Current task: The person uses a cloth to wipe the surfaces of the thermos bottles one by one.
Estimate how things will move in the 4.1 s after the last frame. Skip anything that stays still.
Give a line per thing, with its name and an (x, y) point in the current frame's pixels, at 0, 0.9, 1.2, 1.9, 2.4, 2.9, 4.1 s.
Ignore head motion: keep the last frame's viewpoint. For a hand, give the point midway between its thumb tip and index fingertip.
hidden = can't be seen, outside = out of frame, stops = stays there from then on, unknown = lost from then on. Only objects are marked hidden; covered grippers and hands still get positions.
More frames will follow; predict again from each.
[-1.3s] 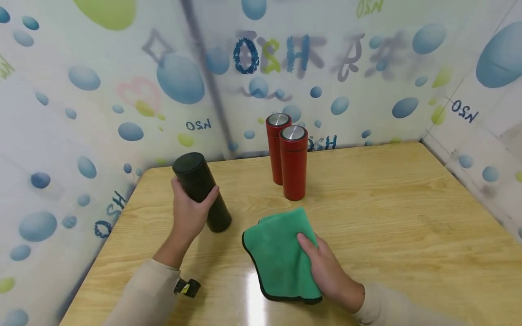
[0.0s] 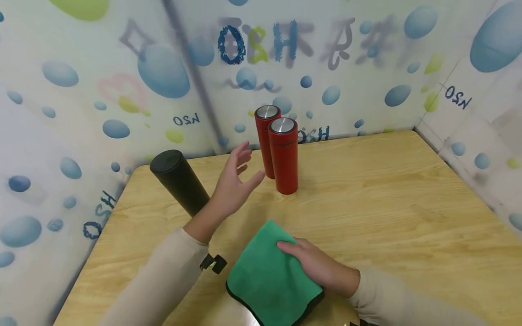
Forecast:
red thermos bottle with silver top: (285, 157) (285, 157) (285, 157) (260, 155) (247, 175) (251, 210) (247, 217)
green cloth with black trim: (272, 278) (273, 276) (274, 276) (281, 253) (303, 215) (298, 217) (294, 221)
left hand: (251, 157) (278, 147) (278, 147) (253, 147) (239, 170) (242, 205) (240, 188)
right hand: (267, 250) (266, 251) (266, 250) (283, 225) (309, 198) (304, 200) (298, 205)

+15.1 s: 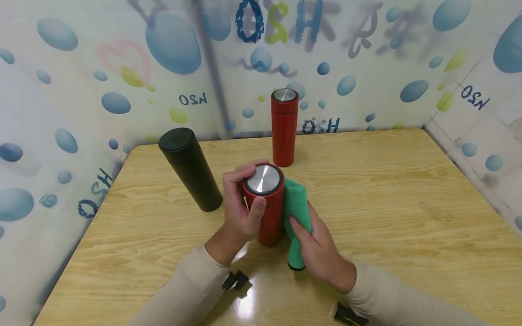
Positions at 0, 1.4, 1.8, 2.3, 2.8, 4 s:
left hand: (254, 184) (260, 183) (261, 184) (263, 184) (264, 183) (257, 181)

